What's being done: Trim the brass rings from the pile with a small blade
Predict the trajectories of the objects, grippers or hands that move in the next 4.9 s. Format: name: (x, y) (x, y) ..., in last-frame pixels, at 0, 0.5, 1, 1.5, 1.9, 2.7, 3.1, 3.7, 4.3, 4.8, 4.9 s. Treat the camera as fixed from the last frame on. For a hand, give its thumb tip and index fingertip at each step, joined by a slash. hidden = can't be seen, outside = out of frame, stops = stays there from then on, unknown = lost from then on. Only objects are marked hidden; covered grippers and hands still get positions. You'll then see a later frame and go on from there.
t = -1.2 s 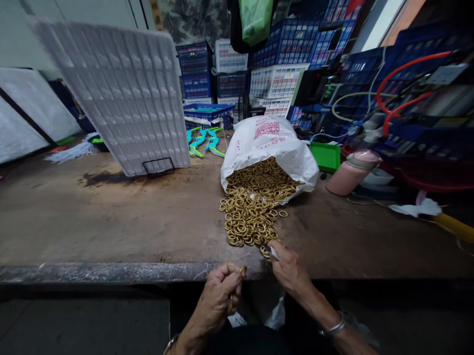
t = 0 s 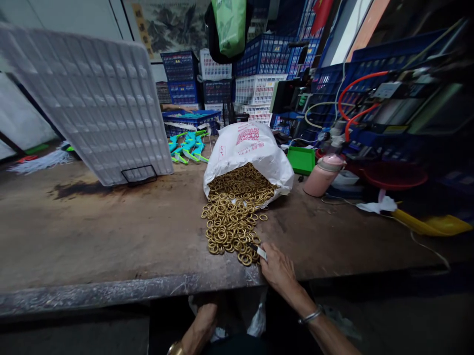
small blade with white-wrapped handle: (261, 252) (270, 242) (246, 259) (242, 255) (240, 258) (254, 253) (264, 237) (251, 248) (240, 252) (236, 259) (235, 259)
brass ring: hidden hidden (233, 261) (228, 264) (225, 267) (218, 271) (221, 269) hidden hidden hidden hidden
brass ring: hidden hidden hidden hidden hidden hidden hidden (240, 253) (225, 269) stops
right hand: (265, 256)/(262, 255) (262, 238)/(261, 241) (234, 255)/(236, 262) (230, 256)/(234, 264) (229, 256)/(231, 265) (260, 258)/(252, 254) (263, 238)/(263, 240) (242, 247)/(243, 249) (226, 257)/(229, 264) (224, 259)/(229, 269) (224, 259)/(228, 270)

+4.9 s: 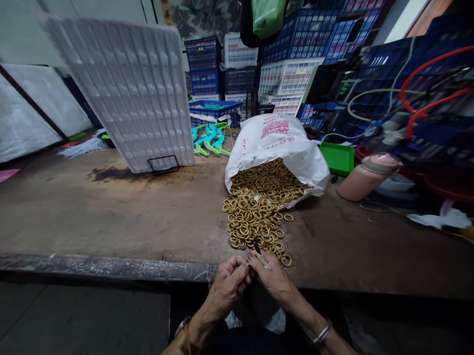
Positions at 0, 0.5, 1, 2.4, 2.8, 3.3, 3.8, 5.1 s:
small blade with white-wrapped handle: (261, 256) (254, 267) (251, 260) (271, 242) (264, 243) (258, 250) (260, 251) (294, 238)
brass ring: hidden hidden hidden (257, 249) (249, 256) (245, 252) (245, 256) (237, 262)
left hand: (247, 264)/(247, 271) (244, 260)/(242, 268) (243, 265)/(241, 276) (249, 254)/(248, 249) (249, 262)/(254, 256) (246, 255)/(245, 261) (245, 257)/(245, 269) (235, 256)/(239, 268)
right hand: (248, 255)/(252, 267) (256, 269)/(250, 271) (269, 265)/(257, 260) (259, 244)/(259, 246) (251, 250)/(251, 252) (245, 248)/(247, 257) (247, 249)/(250, 261) (291, 239)/(290, 247)

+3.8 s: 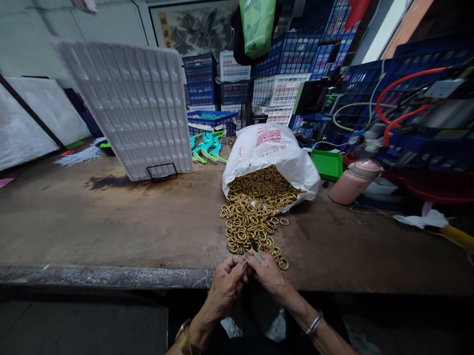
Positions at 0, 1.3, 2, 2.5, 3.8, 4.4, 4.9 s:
small blade with white-wrapped handle: (258, 254) (290, 241) (266, 238) (274, 235) (263, 244) (259, 250) (259, 248)
brass ring: (244, 259) (235, 265) (234, 279) (235, 281) hidden hidden hidden
left hand: (243, 260)/(244, 272) (233, 259)/(238, 272) (238, 262)/(240, 270) (243, 261)/(241, 269) (249, 248)/(252, 254) (246, 251)/(245, 258) (244, 253)/(244, 260)
right hand: (245, 253)/(248, 265) (287, 243)/(287, 250) (266, 240)/(267, 240) (274, 238)/(273, 243) (252, 242)/(254, 258) (248, 248)/(251, 258) (247, 249)/(250, 257)

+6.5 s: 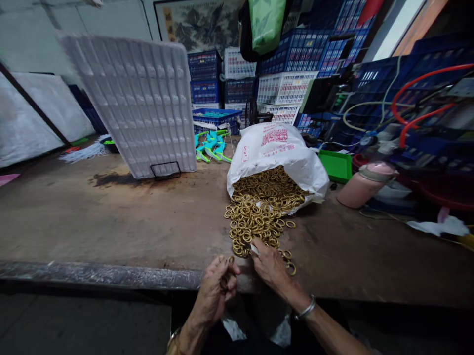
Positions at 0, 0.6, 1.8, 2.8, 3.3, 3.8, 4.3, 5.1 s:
small blade with white-wrapped handle: (253, 248) (246, 242) (268, 243) (272, 230) (260, 244) (259, 241) (259, 244) (248, 252)
brass ring: (230, 262) (219, 279) hidden hidden hidden hidden hidden hidden
brass ring: hidden hidden (252, 247) (249, 246) (247, 245) (243, 245) (246, 249) (236, 247)
left hand: (227, 258)/(230, 268) (221, 259)/(226, 258) (249, 243)/(249, 249) (246, 256)/(252, 260) (246, 241)/(250, 245) (246, 248)/(248, 251) (246, 246)/(244, 258) (241, 247)/(240, 255)
right hand: (257, 252)/(251, 252) (252, 243)/(248, 242) (255, 240)/(255, 248) (259, 229)/(258, 238) (249, 240)/(249, 248) (246, 241)/(250, 251) (248, 244)/(249, 250) (258, 262)/(244, 254)

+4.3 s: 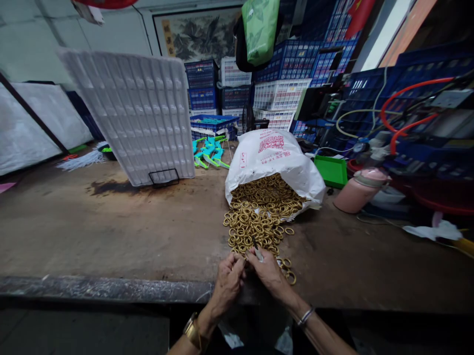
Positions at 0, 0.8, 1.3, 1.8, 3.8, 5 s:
small blade with white-wrapped handle: (258, 253) (248, 262) (250, 264) (245, 273) (294, 225) (285, 263)
brass ring: (245, 258) (235, 257) (235, 263) (230, 271) hidden hidden
left hand: (245, 256)/(243, 269) (241, 258)/(240, 265) (236, 261)/(235, 271) (236, 272)/(236, 279) (256, 338)/(254, 343) (273, 284)/(266, 279)
right hand: (247, 253)/(249, 260) (257, 271)/(243, 263) (257, 270)/(245, 265) (257, 276)/(245, 273) (293, 227)/(293, 225) (286, 263)/(281, 261)

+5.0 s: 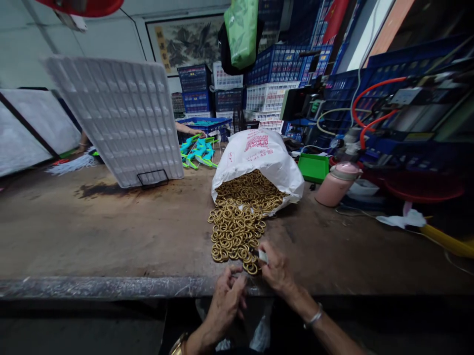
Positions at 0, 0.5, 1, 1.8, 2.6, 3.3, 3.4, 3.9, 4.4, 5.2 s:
small blade with white-wrapped handle: (262, 255) (246, 275) (247, 267) (236, 282) (247, 254) (247, 259) (245, 261) (238, 267) (243, 269) (264, 242)
brass ring: hidden (234, 277) (231, 274) (224, 278) (218, 281) hidden hidden hidden hidden hidden
brass ring: hidden hidden hidden hidden hidden (234, 259) (231, 260) (226, 265) (229, 267) (223, 281)
left hand: (246, 273)/(243, 271) (238, 276)/(238, 282) (234, 278)/(236, 287) (225, 276)/(226, 286) (221, 279)/(221, 279) (231, 264)/(229, 261) (232, 264)/(231, 264) (228, 271)/(231, 275) (224, 265)/(226, 278) (220, 275)/(226, 284)
right hand: (263, 255)/(259, 253) (244, 274)/(241, 275) (235, 266)/(236, 277) (243, 290)/(232, 288) (252, 257)/(248, 251) (236, 254)/(239, 262) (233, 257)/(237, 265) (227, 262)/(233, 274) (236, 266)/(235, 275) (264, 244)/(262, 243)

